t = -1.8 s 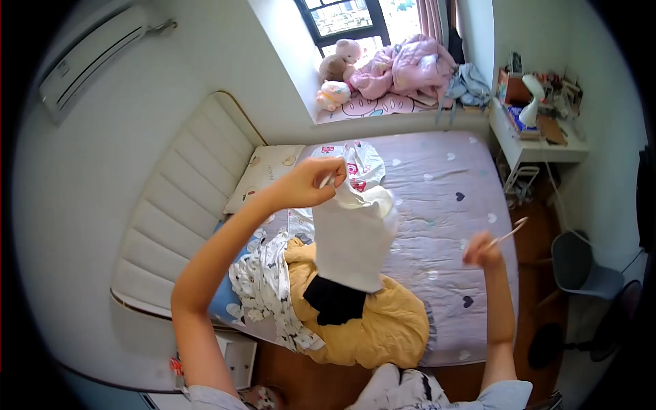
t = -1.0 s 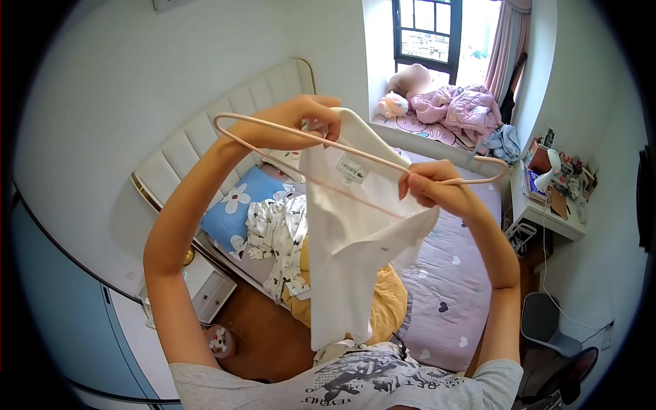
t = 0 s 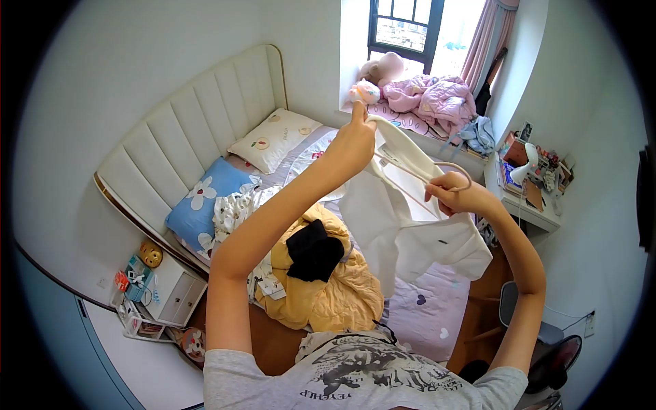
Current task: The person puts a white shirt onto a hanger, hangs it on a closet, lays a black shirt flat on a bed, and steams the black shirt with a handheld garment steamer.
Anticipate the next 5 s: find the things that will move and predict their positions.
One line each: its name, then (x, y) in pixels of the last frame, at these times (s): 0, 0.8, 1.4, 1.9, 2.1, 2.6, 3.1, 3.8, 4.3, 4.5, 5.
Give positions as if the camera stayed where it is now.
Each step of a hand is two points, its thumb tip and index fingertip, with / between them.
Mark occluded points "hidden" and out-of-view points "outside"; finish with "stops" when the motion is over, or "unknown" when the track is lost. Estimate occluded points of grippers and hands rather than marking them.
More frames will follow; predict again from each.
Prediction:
white polo shirt: (405, 215) (403, 242) (392, 235) (380, 243) (373, 248) (350, 240) (314, 192) (160, 274) (119, 364) (120, 375) (93, 381)
pink clothes hanger: (422, 182) (426, 195) (434, 173) (408, 175) (393, 174) (372, 138) (229, 27) (37, 216) hidden hidden hidden
left hand: (366, 133)/(373, 122) (405, 224)/(410, 209) (382, 181)/(375, 178) (348, 185)/(342, 183) (326, 184)/(322, 181) (284, 158)/(281, 158) (146, 91)/(152, 101) unknown
right hand: (427, 188)/(432, 203) (422, 188)/(421, 198) (483, 201)/(468, 187) (461, 196)/(457, 169) (452, 200)/(448, 189) (447, 176)/(445, 161) (468, 149)/(451, 134) (315, 123)/(314, 128) (112, 221)/(103, 201) (81, 226)/(85, 225) (45, 241)/(49, 240)

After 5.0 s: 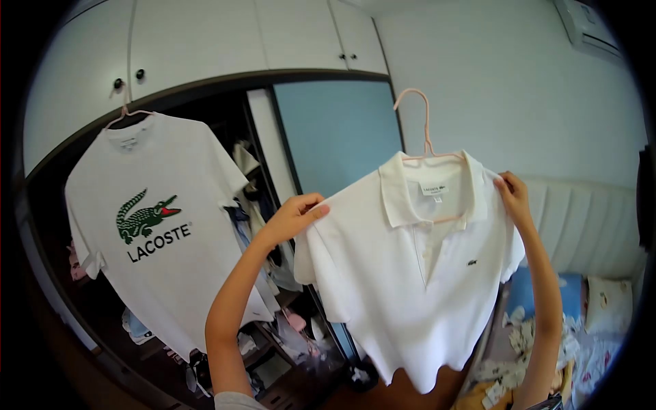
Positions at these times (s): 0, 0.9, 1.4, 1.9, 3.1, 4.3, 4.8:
white polo shirt: (410, 266) (317, 190) (322, 160) (328, 150) (329, 154) (343, 155) (344, 160)
pink clothes hanger: (428, 156) (337, 90) (354, 75) (350, 73) (348, 73) hidden hidden
left hand: (329, 207)/(323, 214) (293, 106)/(282, 111) (319, 77)/(309, 81) (323, 71)/(314, 75) (290, 102)/(283, 107) (366, 217)/(353, 215) (356, 228)/(346, 226)
right hand: (496, 179)/(496, 182) (374, 112)/(376, 116) (383, 96)/(385, 100) (375, 86)/(377, 90) (397, 110)/(398, 109) (395, 193)/(392, 195) (400, 203)/(398, 203)

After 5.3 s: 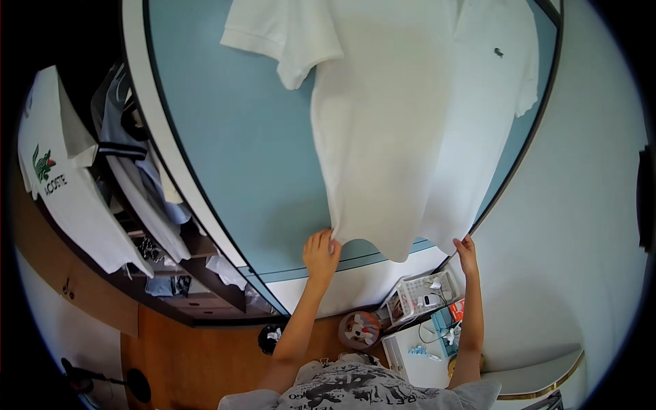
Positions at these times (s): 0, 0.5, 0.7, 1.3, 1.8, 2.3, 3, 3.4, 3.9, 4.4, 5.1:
white polo shirt: (400, 102) (424, 88) (422, 88) (425, 73) (234, 284) stops
left hand: (333, 240)/(329, 233) (300, 247)/(301, 247) (296, 249)/(297, 248) (277, 242)/(278, 243) (282, 286)/(278, 278) (283, 386)/(281, 384) outside outside unknown
right hand: (454, 240)/(454, 232) (468, 238)/(468, 237) (463, 239)/(462, 240) (441, 234)/(439, 237) (399, 287)/(398, 289) (353, 323)/(354, 326) (230, 383)/(234, 383) (233, 382)/(237, 381) outside unknown

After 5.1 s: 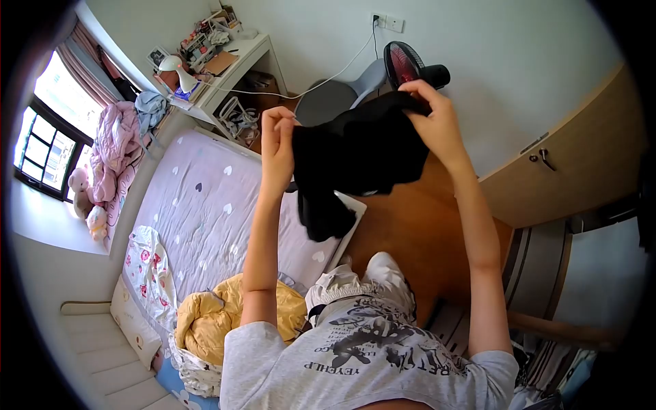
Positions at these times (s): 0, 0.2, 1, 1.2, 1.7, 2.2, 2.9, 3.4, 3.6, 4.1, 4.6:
black shirt: (354, 154) (399, 105) (362, 99) (340, 131) (266, 160) (251, 161) (228, 144) (223, 139) (220, 136) (224, 136) (231, 142)
left hand: (284, 117)/(289, 113) (364, 127)/(364, 109) (396, 135)/(394, 137) (324, 136)/(329, 132) (279, 116)/(273, 118) (258, 144)/(251, 151) (197, 14)/(183, 6) (192, 100)/(182, 114) (208, 108)/(210, 118) (226, 122)/(230, 124) (223, 133)/(229, 129)
right hand: (399, 104)/(402, 92) (422, 53)/(424, 44) (310, 54)/(309, 47) (314, 113)/(304, 118) (307, 154)/(290, 146) (269, 155)/(263, 165) (231, 121)/(230, 125) (208, 113)/(212, 119) (207, 116)/(210, 118) (222, 109)/(219, 117) (225, 120)/(220, 122)

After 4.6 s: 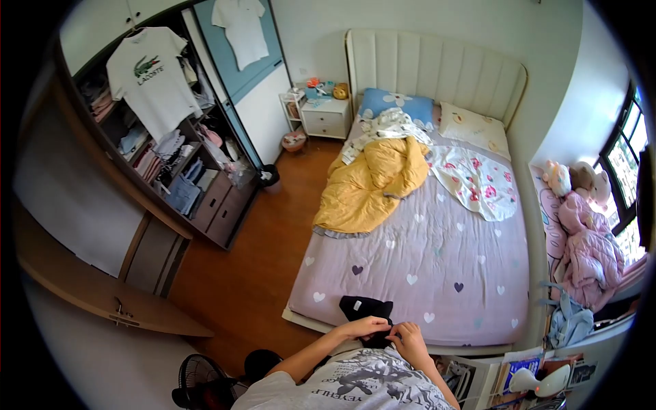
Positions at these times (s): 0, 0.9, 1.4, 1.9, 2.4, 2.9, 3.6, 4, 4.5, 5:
black shirt: (369, 314) (400, 315) (443, 275) (447, 236) (411, 293) (438, 341) (381, 295) (429, 287) (396, 349) (384, 331)
left hand: (389, 325)/(384, 333) (455, 376)/(447, 376) (438, 380)/(449, 373) (476, 283)/(480, 271) (320, 238)/(317, 234) (378, 332)/(383, 329) (329, 244)/(331, 245) (325, 232)/(327, 232) (394, 329)/(401, 321) (383, 328)/(393, 329)

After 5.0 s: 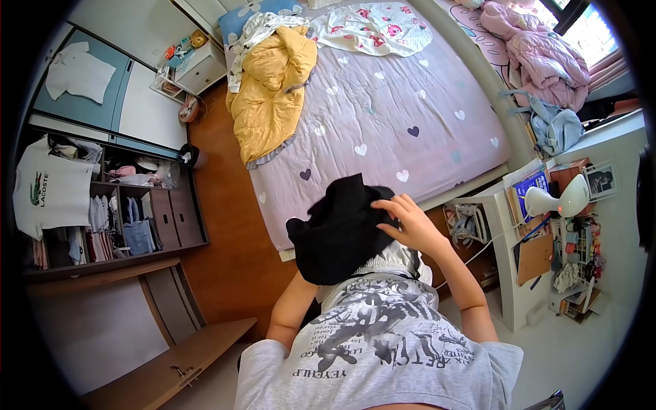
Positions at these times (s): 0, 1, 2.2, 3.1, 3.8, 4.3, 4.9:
black shirt: (338, 231) (318, 208) (344, 183) (301, 136) (337, 162) (315, 179) (332, 194)
left hand: (335, 228)/(349, 221) (290, 213)/(308, 206) (312, 182)/(314, 170) (207, 146)/(225, 143) (263, 176)/(280, 141) (276, 185)/(313, 154) (303, 201)/(316, 190)
right hand: (383, 226)/(377, 208) (342, 217)/(329, 211) (377, 165)/(373, 151) (360, 83)/(374, 104) (412, 131)/(402, 124) (324, 211)/(339, 163) (352, 227)/(343, 209)

